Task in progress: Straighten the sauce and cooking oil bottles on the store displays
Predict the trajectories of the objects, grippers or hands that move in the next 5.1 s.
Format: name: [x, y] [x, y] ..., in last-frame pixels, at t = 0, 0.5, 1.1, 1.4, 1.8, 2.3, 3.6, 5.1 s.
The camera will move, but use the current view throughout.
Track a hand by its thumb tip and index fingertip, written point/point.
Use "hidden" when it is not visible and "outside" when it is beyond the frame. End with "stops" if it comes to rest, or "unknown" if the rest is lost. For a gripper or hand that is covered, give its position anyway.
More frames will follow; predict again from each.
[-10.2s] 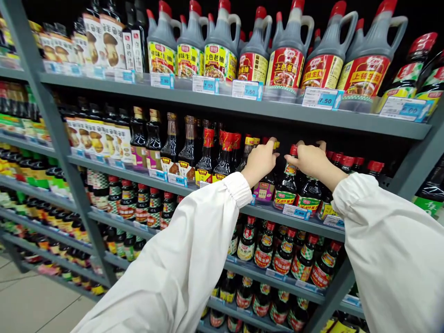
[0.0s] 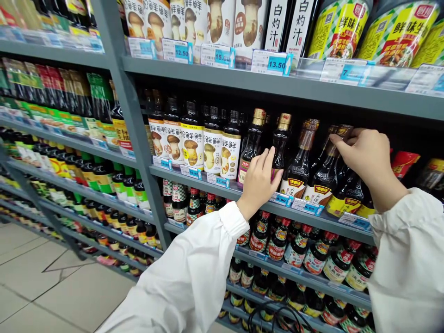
left hand: [281, 170]/[275, 148] [269, 185]/[269, 162] [244, 225]/[246, 204] [236, 207]/[240, 189] [233, 203]/[240, 180] [238, 203]/[243, 180] [207, 179]/[199, 154] [169, 175]/[158, 153]
right hand: [332, 138]/[343, 147] [343, 125]/[355, 126] [303, 126]/[310, 131] [298, 124]/[312, 118] [273, 118]/[289, 124] [277, 118]/[291, 125] [221, 109]/[239, 104] [148, 107]/[178, 94]

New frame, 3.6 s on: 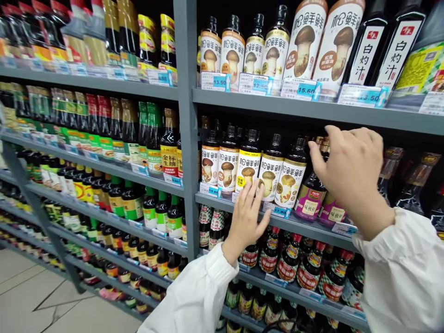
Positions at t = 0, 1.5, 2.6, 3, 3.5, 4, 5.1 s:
small red-capped soy sauce bottle: hidden hidden hidden hidden hidden [261, 247] [272, 242]
left hand: [269, 210]/[267, 184] [225, 205]/[216, 183] [220, 215]/[209, 194] [217, 216]/[208, 194] [217, 214]/[208, 193] [218, 243]/[220, 233] [276, 257]/[267, 237]
right hand: [310, 142]/[318, 135] [229, 141]/[252, 125] [202, 122]/[221, 123] [206, 129]/[221, 125] [208, 137]/[217, 128] [300, 267]/[300, 257] [277, 237]/[279, 229]

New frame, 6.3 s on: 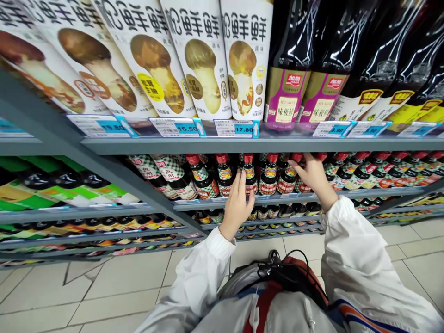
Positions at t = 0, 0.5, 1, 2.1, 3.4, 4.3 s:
left hand: [254, 192]/[246, 172] [266, 194]/[259, 176] [295, 184]/[289, 172] [319, 170]/[308, 156] [350, 189]/[344, 175] [366, 189]/[373, 178]
right hand: [294, 161]/[299, 156] [289, 163]/[292, 159] [322, 168]/[316, 165] [336, 164]/[333, 161] [399, 176]/[402, 158] [364, 169]/[365, 167]

